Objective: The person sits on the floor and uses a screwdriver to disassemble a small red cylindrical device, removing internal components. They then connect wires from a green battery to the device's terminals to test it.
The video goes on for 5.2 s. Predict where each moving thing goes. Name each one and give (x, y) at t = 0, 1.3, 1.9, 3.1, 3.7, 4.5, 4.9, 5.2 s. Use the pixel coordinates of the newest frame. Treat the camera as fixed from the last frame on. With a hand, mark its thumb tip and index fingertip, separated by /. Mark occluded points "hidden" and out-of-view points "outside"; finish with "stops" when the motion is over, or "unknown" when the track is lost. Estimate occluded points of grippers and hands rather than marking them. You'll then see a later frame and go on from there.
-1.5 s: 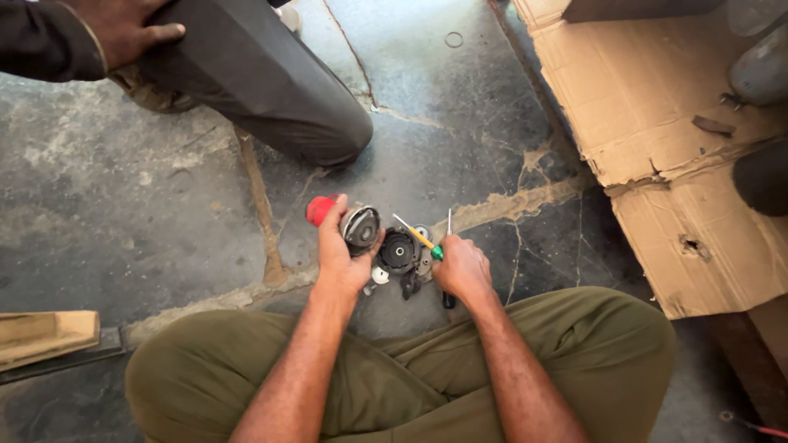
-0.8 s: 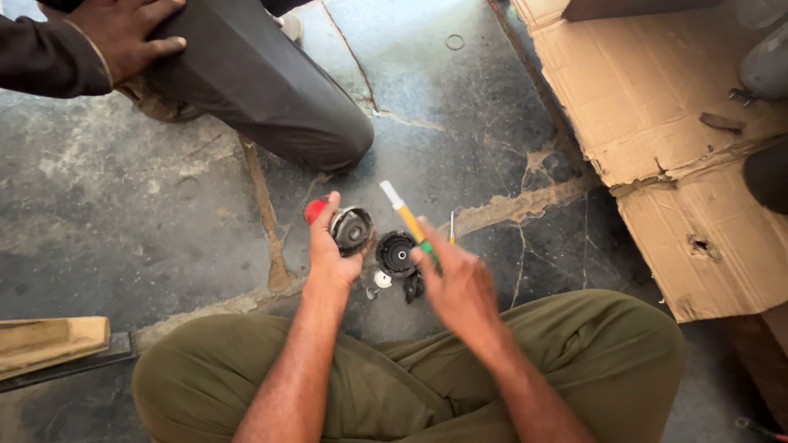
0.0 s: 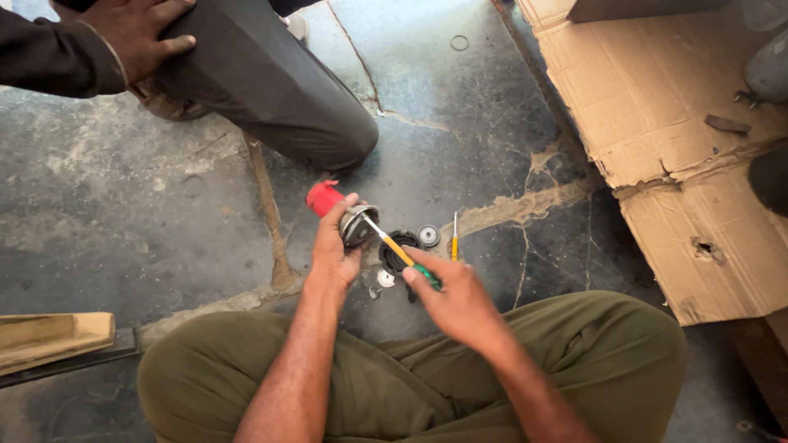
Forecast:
red cylindrical device with metal flange: (341, 210) (335, 220) (333, 226) (335, 227) stops
green-handled screwdriver with yellow shaft: (411, 263) (405, 259) (406, 239) (406, 238) (408, 239) (425, 237) (656, 370) hidden
left hand: (350, 197)/(354, 201) (346, 207)/(348, 210) stops
right hand: (406, 271)/(405, 248) (415, 266)/(413, 247) (426, 256)/(430, 240) (428, 255)/(436, 217) (428, 256)/(440, 215) (442, 257)/(443, 232) (689, 377)/(665, 390) (729, 364)/(714, 406)

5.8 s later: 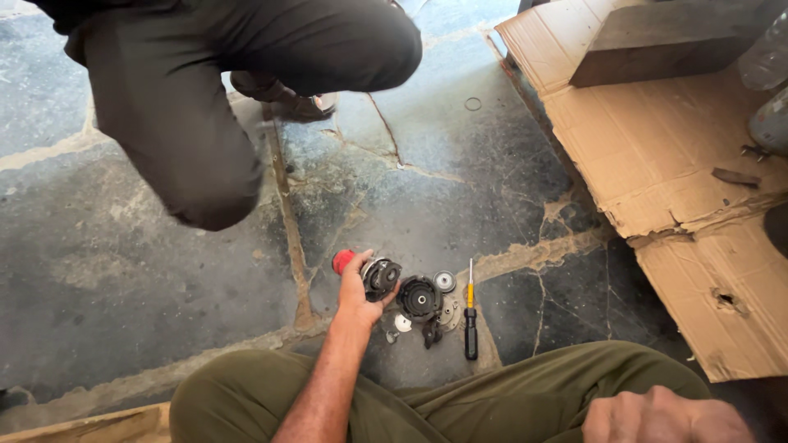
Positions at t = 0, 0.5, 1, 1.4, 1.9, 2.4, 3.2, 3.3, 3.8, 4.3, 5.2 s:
red cylindrical device with metal flange: (364, 269) (366, 269) (365, 269) (373, 273) (380, 279) (387, 266) (388, 268) (388, 268) (376, 267) (386, 266) (375, 251)
green-handled screwdriver with yellow shaft: hidden hidden hidden (481, 256) (472, 268) (463, 258) stops
round metal bearing plate: (385, 277) (387, 277) (384, 276) (392, 279) (399, 288) (413, 272) (417, 275) (433, 270) (452, 285) hidden hidden
small dark internal block: hidden hidden hidden hidden hidden hidden hidden (404, 281) (388, 275) (392, 269) hidden
left hand: (367, 252)/(375, 257) (368, 253)/(376, 258) (369, 252)/(377, 257) (375, 255)/(385, 262) (380, 255)/(394, 264) (393, 254)/(400, 262) (392, 252)/(404, 260) (391, 251)/(401, 261) (370, 249)/(383, 253) (370, 246)/(393, 249) (398, 252)/(360, 241)
right hand: (742, 434)/outside (729, 441)/outside (678, 402)/(669, 411) (490, 268)/(494, 254) (448, 282)/(460, 269) (421, 265)/(423, 252) (425, 263)/(431, 258) (438, 258)/(444, 253) (457, 271)/(463, 267) (423, 285)/(425, 270) (464, 255)/(463, 248)

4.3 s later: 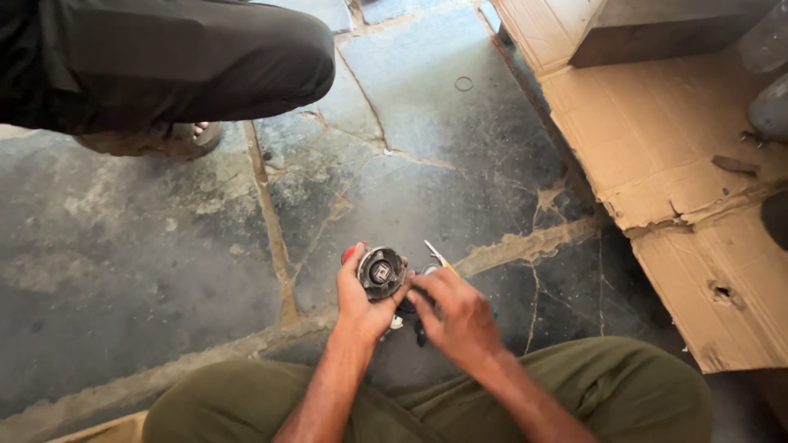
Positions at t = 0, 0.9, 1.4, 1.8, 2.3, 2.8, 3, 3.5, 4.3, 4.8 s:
red cylindrical device with metal flange: (376, 269) (363, 250) (352, 253) (332, 254) (326, 251) (304, 248) (307, 248) (301, 250) (359, 265) (366, 268)
left hand: (358, 247)/(383, 250) (388, 252)/(346, 239) (377, 250)/(338, 239) (351, 243)/(321, 240) (351, 249)/(310, 247) (331, 248)/(285, 249) (336, 247)/(290, 247) (329, 244)/(294, 241) (340, 243)/(363, 241) (351, 247)/(373, 252)
right hand: (418, 295)/(420, 278) (460, 257)/(458, 250) (463, 256)/(461, 248) (462, 256)/(459, 249) (469, 257)/(465, 249) (473, 254)/(469, 246) (475, 249)/(471, 241) (475, 258)/(471, 251) (409, 289)/(414, 270) (406, 292)/(410, 281)

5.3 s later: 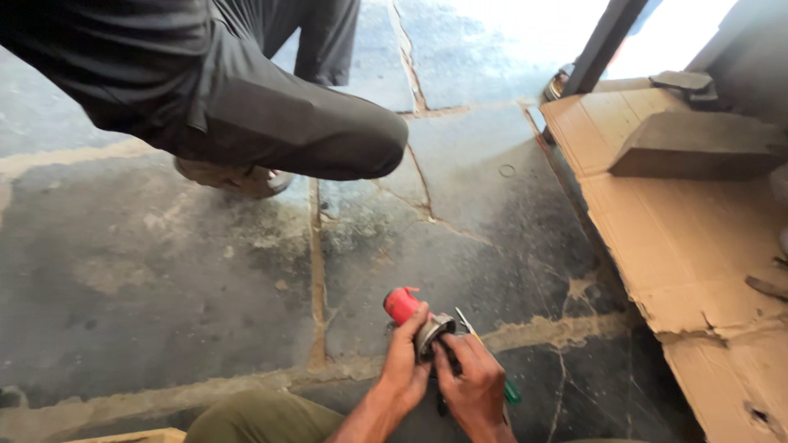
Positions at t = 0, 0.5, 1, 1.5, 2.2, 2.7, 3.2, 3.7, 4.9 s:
red cylindrical device with metal flange: (415, 319) (419, 316) (422, 316) (421, 317) (427, 320) (425, 325) (400, 310) (395, 307) (393, 301)
green-handled screwdriver with yellow shaft: (506, 385) (506, 385) (506, 385) (506, 385) (506, 385) (506, 385) (493, 353) (487, 353) (493, 336)
left hand: (420, 305)/(428, 315) (424, 310)/(444, 312) (431, 317)/(427, 301) (422, 309)/(444, 315) (423, 306)/(439, 317) (412, 299)/(442, 313) (380, 284)/(409, 288) (374, 281)/(408, 287) (366, 278)/(402, 281)
right hand: (438, 346)/(443, 336) (443, 344)/(449, 340) (446, 341)/(442, 351) (442, 349)/(448, 338) (452, 347)/(448, 338) (448, 332)/(453, 329) (503, 358)/(507, 346) (499, 377)/(503, 361) (507, 317)/(473, 307)

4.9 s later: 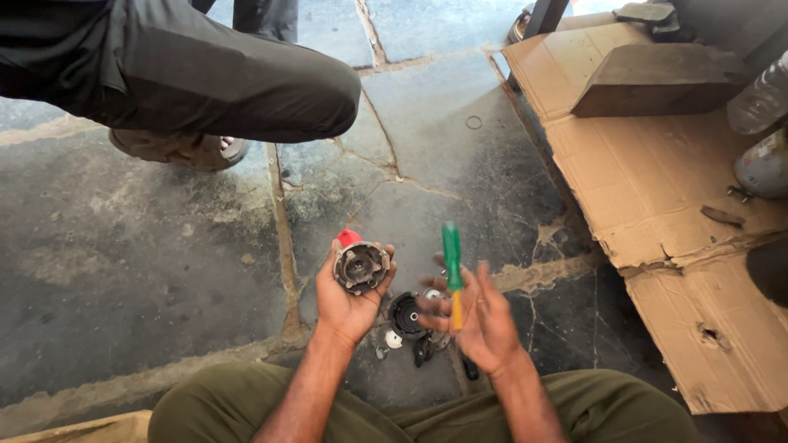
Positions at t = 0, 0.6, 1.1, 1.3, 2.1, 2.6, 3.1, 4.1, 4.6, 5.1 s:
red cylindrical device with metal flange: (361, 263) (349, 257) (331, 251) (331, 253) (339, 257) (346, 260) (368, 270) (362, 258) (390, 259) (414, 278)
green-handled screwdriver with yellow shaft: (454, 283) (454, 280) (386, 304) (386, 304) (479, 278) (473, 283) (451, 275) (488, 268) (470, 290) (478, 286)
left hand: (331, 242)/(368, 243) (328, 243)/(355, 234) (308, 238)/(341, 228) (309, 241)/(342, 233) (318, 244)/(336, 241) (326, 244)/(344, 242) (347, 254)/(370, 251) (355, 251)/(366, 244) (418, 267)/(392, 236) (424, 296)/(421, 259)
right hand: (472, 266)/(439, 260) (441, 284)/(450, 256) (390, 319)/(390, 292) (389, 317)/(390, 294) (488, 265)/(471, 269) (478, 267)/(452, 273) (438, 277)/(448, 280) (503, 263)/(482, 256) (438, 279)/(446, 286) (451, 277)/(465, 277)

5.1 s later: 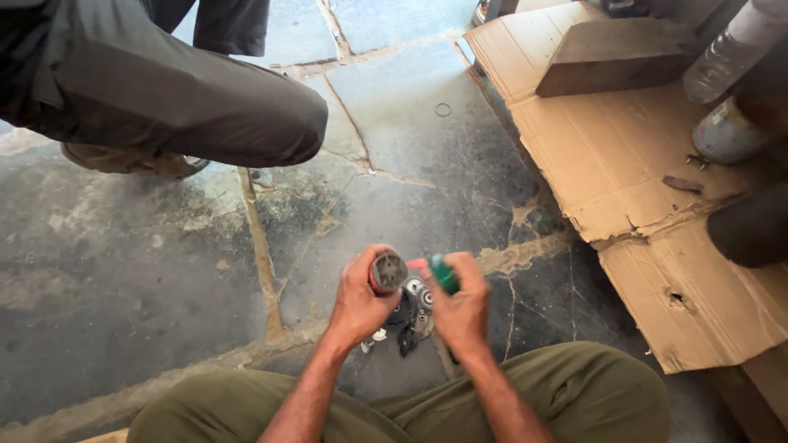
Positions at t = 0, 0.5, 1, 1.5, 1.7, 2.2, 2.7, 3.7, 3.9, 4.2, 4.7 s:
red cylindrical device with metal flange: (387, 273) (374, 266) (383, 275) (320, 266) (343, 272) (339, 292) (322, 281) (298, 280) (258, 276) (246, 276) (248, 280)
green-handled screwdriver with yellow shaft: (446, 278) (459, 280) (583, 264) (611, 259) (566, 257) (487, 287) (462, 275) (364, 307) (340, 296) (332, 290) (339, 292)
strip of red tape: (417, 265) (412, 268) (481, 251) (601, 239) (550, 259) (480, 309) stops
left hand: (398, 289)/(392, 254) (366, 276)/(369, 246) (368, 283)/(383, 255) (340, 262)/(322, 250) (351, 262)/(343, 246) (314, 271)/(352, 245) (281, 247)/(313, 248) (280, 263)/(316, 254) (246, 266)/(283, 257) (234, 270)/(268, 260) (243, 268)/(274, 264)
right hand: (423, 268)/(437, 268) (445, 263)/(455, 264) (565, 239)/(573, 242) (588, 237)/(598, 235) (531, 245)/(538, 237) (477, 291)/(488, 277) (459, 284)/(465, 258) (369, 320)/(376, 322) (380, 312)/(390, 318) (428, 275)/(411, 283) (430, 278)/(410, 282)

